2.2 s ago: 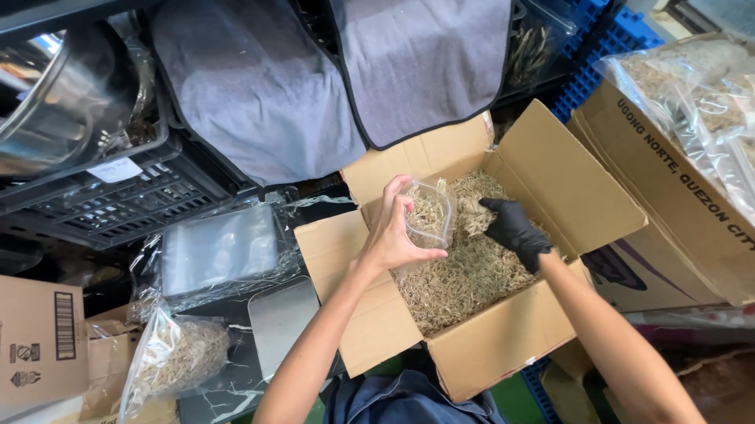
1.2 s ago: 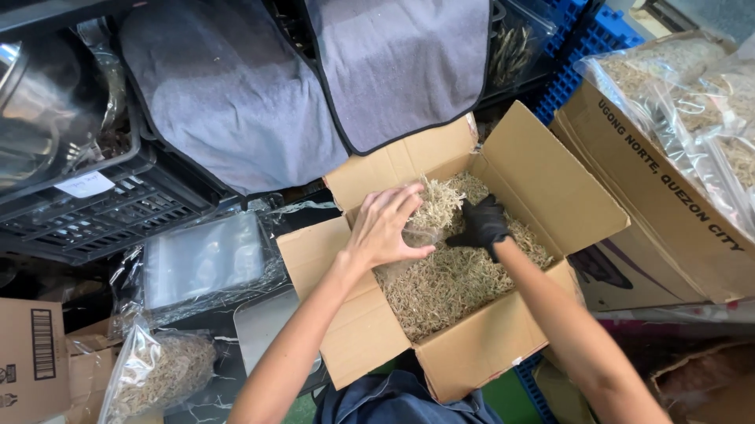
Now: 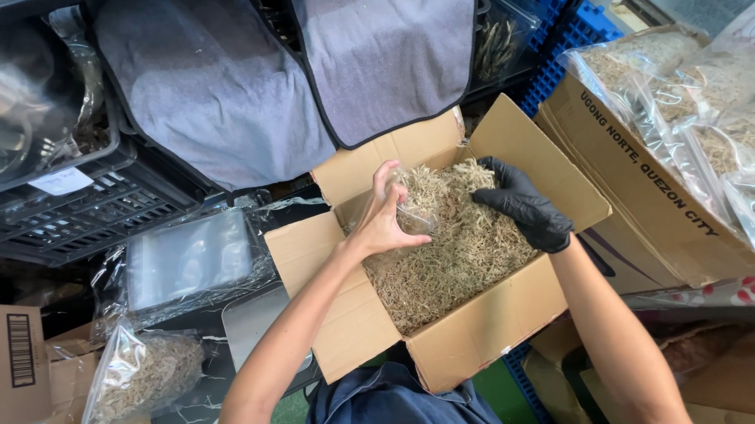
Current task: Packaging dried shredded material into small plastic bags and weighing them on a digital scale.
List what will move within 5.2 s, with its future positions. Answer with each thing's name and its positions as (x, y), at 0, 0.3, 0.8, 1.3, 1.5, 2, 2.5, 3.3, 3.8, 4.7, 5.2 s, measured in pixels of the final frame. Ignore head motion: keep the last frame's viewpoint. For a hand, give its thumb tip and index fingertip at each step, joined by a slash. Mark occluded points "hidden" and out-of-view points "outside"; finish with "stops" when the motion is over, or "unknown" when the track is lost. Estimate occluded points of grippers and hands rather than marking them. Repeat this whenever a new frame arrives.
clear zip bag of dried shreds: (418, 205) (430, 210) (434, 208) (428, 210) (421, 219) (401, 229) (394, 229) (386, 238) (382, 240) (376, 233) (371, 235)
left hand: (432, 241)/(404, 203) (438, 246)/(417, 210) (432, 246)/(412, 214) (431, 249)/(410, 216) (419, 239)/(407, 218) (401, 225)/(392, 216) (388, 225)/(381, 215) (382, 236)/(377, 235) (377, 240)/(372, 238) (363, 225)/(360, 223) (362, 220)/(365, 215)
right hand: (467, 199)/(472, 162) (446, 208)/(428, 153) (434, 191)/(426, 137) (444, 207)/(437, 170) (438, 205)/(425, 187) (417, 205)/(420, 202) (403, 214)/(405, 209) (401, 229)/(406, 226) (405, 232)/(399, 234) (387, 188)/(367, 166) (381, 229)/(379, 222)

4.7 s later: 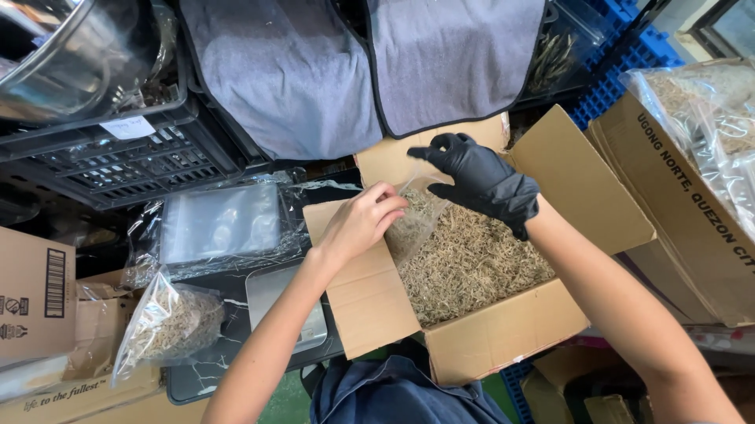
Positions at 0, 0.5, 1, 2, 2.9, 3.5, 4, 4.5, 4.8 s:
clear zip bag of dried shreds: (414, 221) (408, 223) (419, 215) (422, 210) (440, 210) (427, 217) (415, 222) (417, 220) (420, 219)
left hand: (403, 211)/(399, 209) (402, 207)/(406, 203) (407, 221)/(412, 203) (407, 215)/(415, 203) (436, 197)/(432, 200) (427, 206)/(427, 206) (421, 211)/(420, 214) (418, 208)/(417, 209) (414, 208)/(414, 208)
right hand: (430, 180)/(414, 155) (419, 219)/(418, 212) (443, 196)/(442, 186) (444, 219)/(454, 197) (461, 208)/(439, 154) (446, 205)/(439, 185) (412, 214)/(415, 212) (431, 224)/(432, 218) (441, 185)/(438, 185)

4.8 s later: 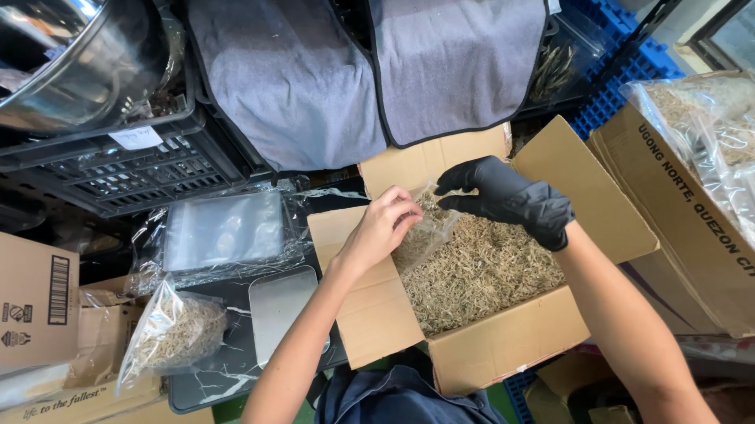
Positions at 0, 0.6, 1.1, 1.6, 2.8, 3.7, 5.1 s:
clear zip bag of dried shreds: (425, 228) (434, 207) (338, 215) (251, 296) (250, 303) (250, 303) (194, 329)
left hand: (418, 217)/(418, 217) (409, 176)/(410, 178) (256, 215)/(261, 135) (270, 316)/(216, 272) (256, 338)/(202, 302) (237, 330)/(220, 312) (168, 304)/(193, 274)
right hand: (445, 195)/(442, 195) (458, 217)/(440, 182) (356, 236)/(348, 147) (264, 316)/(253, 243) (255, 286)/(239, 276) (273, 246)/(263, 242) (223, 304)/(210, 307)

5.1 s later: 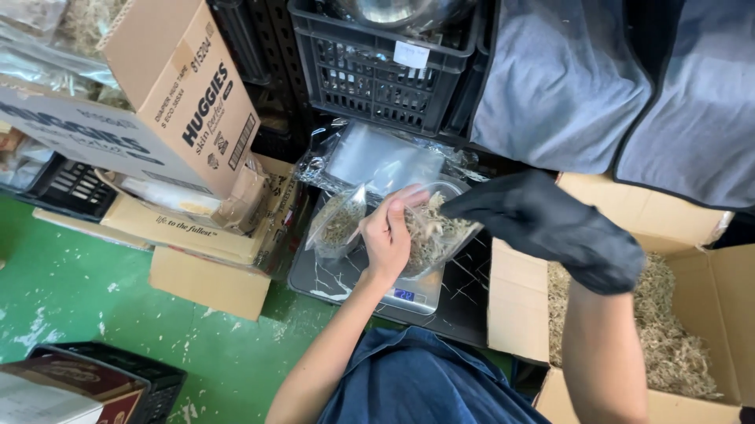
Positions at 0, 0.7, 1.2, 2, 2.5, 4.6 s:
clear zip bag of dried shreds: (429, 233) (417, 236) (403, 249) (343, 303) (326, 311) hidden
clear zip bag of dried shreds: (337, 223) (337, 223) (337, 223) (337, 223) (337, 223) (326, 137)
left hand: (398, 200)/(421, 188) (379, 202)/(408, 191) (356, 211)/(385, 217) (335, 296)/(337, 305) (326, 304)/(314, 313) unknown
right hand: (462, 227)/(445, 223) (439, 205)/(445, 212) (440, 197)/(438, 203) (347, 278)/(342, 278) (329, 291)/(326, 297) (355, 132)/(345, 95)

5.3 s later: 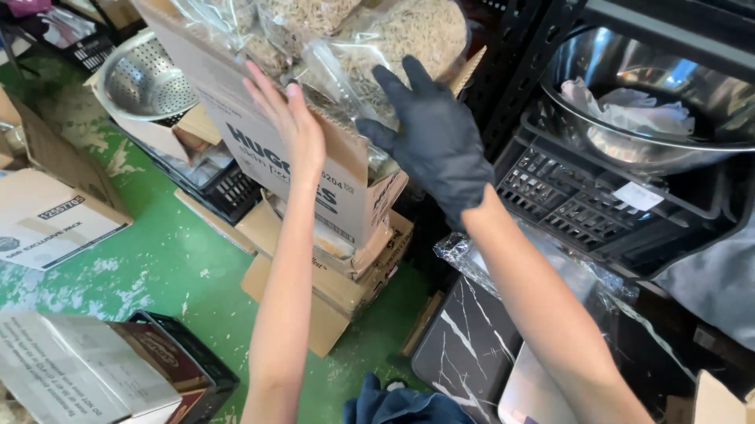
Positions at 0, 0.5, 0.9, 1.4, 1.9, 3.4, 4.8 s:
clear zip bag of dried shreds: (395, 53) (359, 69) (359, 69) (359, 69) hidden hidden hidden
empty clear zip bag: hidden hidden (541, 277) outside outside outside outside
left hand: (288, 81)/(246, 63) (247, 160)/(218, 148) (400, 294)/(389, 266) outside/(632, 388) outside outside outside
right hand: (360, 120)/(378, 68) (513, 253)/(527, 229) (544, 297)/(539, 281) outside outside outside outside

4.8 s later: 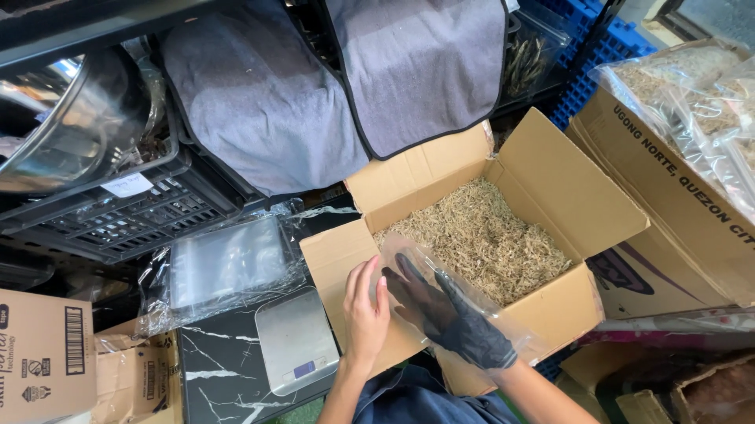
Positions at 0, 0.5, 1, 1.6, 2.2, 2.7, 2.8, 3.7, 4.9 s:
empty clear zip bag: (451, 304) (451, 312) (457, 322) (409, 248) (405, 263) (400, 246) (400, 251) (418, 246) (440, 215)
left hand: (381, 279)/(377, 259) (372, 281)/(373, 284) (378, 288)/(370, 295) (354, 254)/(332, 232) (423, 286)/(441, 215) (420, 267)/(365, 208) (422, 265)/(377, 215) (446, 269)/(405, 214) (474, 233)/(452, 199)
right hand: (401, 310)/(384, 272) (423, 300)/(395, 274) (384, 336)/(378, 293) (446, 300)/(448, 266) (469, 339)/(463, 293) (471, 361)/(459, 314) (476, 348)/(465, 295) (489, 279)/(468, 253) (470, 207)/(446, 149)

